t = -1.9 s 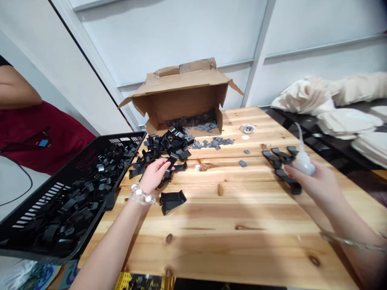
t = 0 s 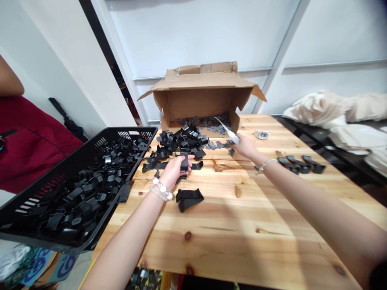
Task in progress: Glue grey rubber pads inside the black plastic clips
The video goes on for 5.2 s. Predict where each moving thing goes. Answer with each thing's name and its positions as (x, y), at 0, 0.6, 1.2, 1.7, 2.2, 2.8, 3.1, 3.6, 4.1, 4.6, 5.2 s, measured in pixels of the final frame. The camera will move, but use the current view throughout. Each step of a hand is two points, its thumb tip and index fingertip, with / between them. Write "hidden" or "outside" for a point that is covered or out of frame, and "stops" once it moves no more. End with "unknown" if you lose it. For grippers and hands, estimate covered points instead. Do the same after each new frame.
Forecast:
white glue bottle: (233, 137) (234, 136) (248, 128) (252, 180) (249, 186) (248, 186) (248, 186) (252, 188) (255, 190) (252, 186) (244, 194)
black plastic clip: (184, 164) (184, 164) (185, 163) (216, 186) (213, 189) (213, 186) (213, 186) (211, 184) (212, 183) (217, 189) (226, 198)
grey rubber pad: hidden hidden hidden (232, 192) (230, 196) (229, 195) (229, 197) (228, 196) (231, 196) (231, 192) (228, 201)
left hand: (186, 156)/(195, 157) (186, 156)/(195, 158) (187, 157)/(196, 158) (232, 191)/(230, 198) (227, 196)/(223, 192) (227, 192)/(225, 195) (228, 193)/(225, 196) (227, 192)/(225, 195) (229, 191)/(227, 192) (223, 182)/(229, 196) (227, 188)/(230, 205)
right hand: (232, 146)/(232, 140) (231, 143)/(231, 140) (233, 135)/(239, 134) (237, 192)/(239, 185) (235, 199)/(236, 191) (234, 195)/(236, 193) (233, 196)/(236, 194) (236, 198)/(239, 193) (237, 199)/(241, 193) (235, 194)/(237, 191) (230, 200)/(232, 199)

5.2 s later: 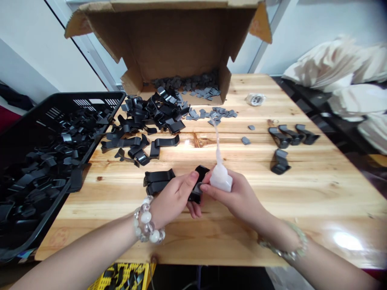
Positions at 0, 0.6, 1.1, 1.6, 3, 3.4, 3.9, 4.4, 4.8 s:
white glue bottle: (221, 178) (235, 154) (282, 135) (287, 147) (283, 149) (283, 150) (280, 154) (282, 155) (282, 158)
left hand: (200, 171)/(204, 189) (207, 178)/(206, 186) (205, 177)/(205, 185) (207, 177)/(206, 188) (208, 182)/(209, 192) stops
right hand: (201, 187)/(205, 184) (223, 161)/(225, 153) (272, 132)/(275, 134) (272, 143)/(282, 135) (264, 146)/(280, 139) (265, 147)/(281, 139) (259, 150)/(279, 142) (260, 153)/(279, 144) (259, 154)/(278, 147)

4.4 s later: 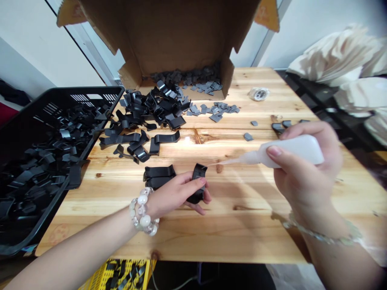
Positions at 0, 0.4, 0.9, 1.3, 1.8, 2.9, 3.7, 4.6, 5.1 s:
white glue bottle: (289, 151) (289, 154) (296, 146) (238, 153) (223, 171) (229, 173) (229, 167) (239, 160) (239, 161)
black plastic clip: (198, 182) (197, 182) (197, 180) (198, 177) (201, 176) (204, 182) (205, 184) (198, 187) (197, 192)
left hand: (208, 177)/(208, 188) (209, 178)/(209, 190) (208, 176)/(207, 188) (205, 176)/(209, 179) (209, 179)/(212, 186) (208, 187)/(211, 191) (209, 188)/(216, 191) (207, 176)/(210, 174) (208, 178)/(208, 182)
right hand: (266, 149)/(286, 140) (264, 150)/(285, 143) (278, 138)/(295, 136) (229, 162)/(233, 152) (206, 179)/(209, 176) (214, 175)/(213, 171) (211, 172)/(217, 170) (219, 166)/(223, 166) (220, 166)/(225, 165)

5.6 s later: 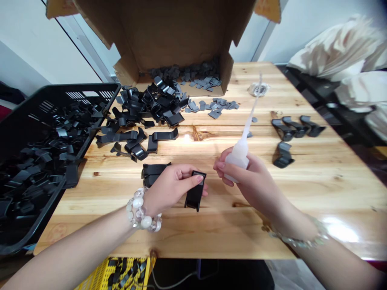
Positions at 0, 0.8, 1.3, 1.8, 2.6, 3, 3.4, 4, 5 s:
white glue bottle: (238, 158) (217, 171) (296, 142) (341, 144) (298, 156) (355, 205) (283, 177) (238, 153) (221, 97)
black plastic clip: (195, 190) (192, 172) (263, 141) (308, 152) (314, 156) stops
black plastic clip: (166, 135) (166, 135) (166, 135) (166, 135) (166, 135) (166, 135) (166, 135) (166, 135) (177, 136)
left hand: (207, 176)/(206, 180) (195, 159)/(196, 155) (199, 165)/(203, 162) (204, 170)/(204, 170) (208, 169)/(205, 173) (212, 169)/(207, 174) (210, 179)/(205, 184) (200, 181)/(203, 186) (182, 141)/(180, 131)
right hand: (218, 164)/(223, 163) (203, 175)/(204, 175) (272, 147)/(269, 149) (318, 149)/(327, 155) (299, 159)/(299, 161) (335, 194)/(326, 192) (263, 174)/(261, 174) (216, 156)/(226, 158) (211, 102)/(212, 103)

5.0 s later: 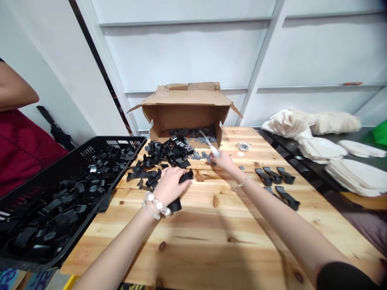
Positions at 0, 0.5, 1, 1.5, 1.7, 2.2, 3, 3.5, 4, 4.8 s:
white glue bottle: (215, 151) (235, 189) (231, 196) (229, 197) (230, 197) (232, 194) (227, 200) (224, 199) (238, 181) (257, 176)
grey rubber pad: hidden (222, 196) (215, 208) (214, 208) (214, 207) (217, 201) (211, 208) hidden hidden hidden
black plastic clip: (186, 176) (205, 199) (202, 200) (202, 197) (202, 197) (203, 204) (209, 205) (210, 203) (203, 197) (204, 197)
left hand: (190, 179)/(188, 172) (208, 195)/(210, 204) (213, 204)/(207, 214) (211, 204)/(212, 200) (211, 205)/(211, 199) (204, 203)/(206, 199) (209, 198)/(209, 208) (215, 208)/(216, 202) (206, 198)/(209, 196) (208, 200)/(209, 197)
right hand: (209, 154)/(209, 155) (224, 197)/(225, 194) (216, 207)/(219, 206) (215, 207)/(215, 202) (216, 207)/(215, 202) (217, 202)/(219, 198) (211, 206)/(215, 207) (210, 205)/(215, 201) (235, 177)/(238, 179) (251, 173)/(253, 173)

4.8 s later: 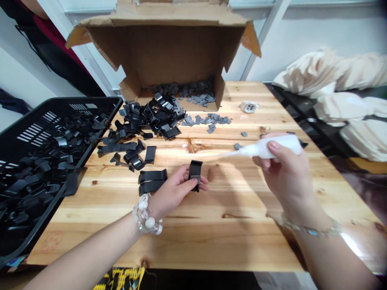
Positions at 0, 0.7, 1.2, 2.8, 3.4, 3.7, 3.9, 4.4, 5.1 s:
white glue bottle: (276, 147) (278, 153) (277, 153) (277, 156) (278, 157) (273, 161) (271, 163) (269, 165) (269, 181)
black plastic clip: (195, 175) (201, 183) (201, 183) (202, 183) (200, 187) (200, 189) stops
left hand: (200, 178)/(202, 174) (207, 187)/(208, 181) (206, 186)/(208, 180) (208, 187)/(207, 180) (208, 188)/(206, 181) (208, 189)/(207, 182) (207, 190)/(208, 182) (208, 191)/(208, 182) (209, 190)/(207, 176)
right hand: (266, 143)/(268, 142) (262, 151)/(273, 144) (260, 152)/(271, 145) (257, 154)/(270, 148) (259, 156)/(273, 147) (251, 159)/(262, 151) (250, 162)/(263, 153) (248, 165)/(260, 156) (244, 179)/(254, 169)

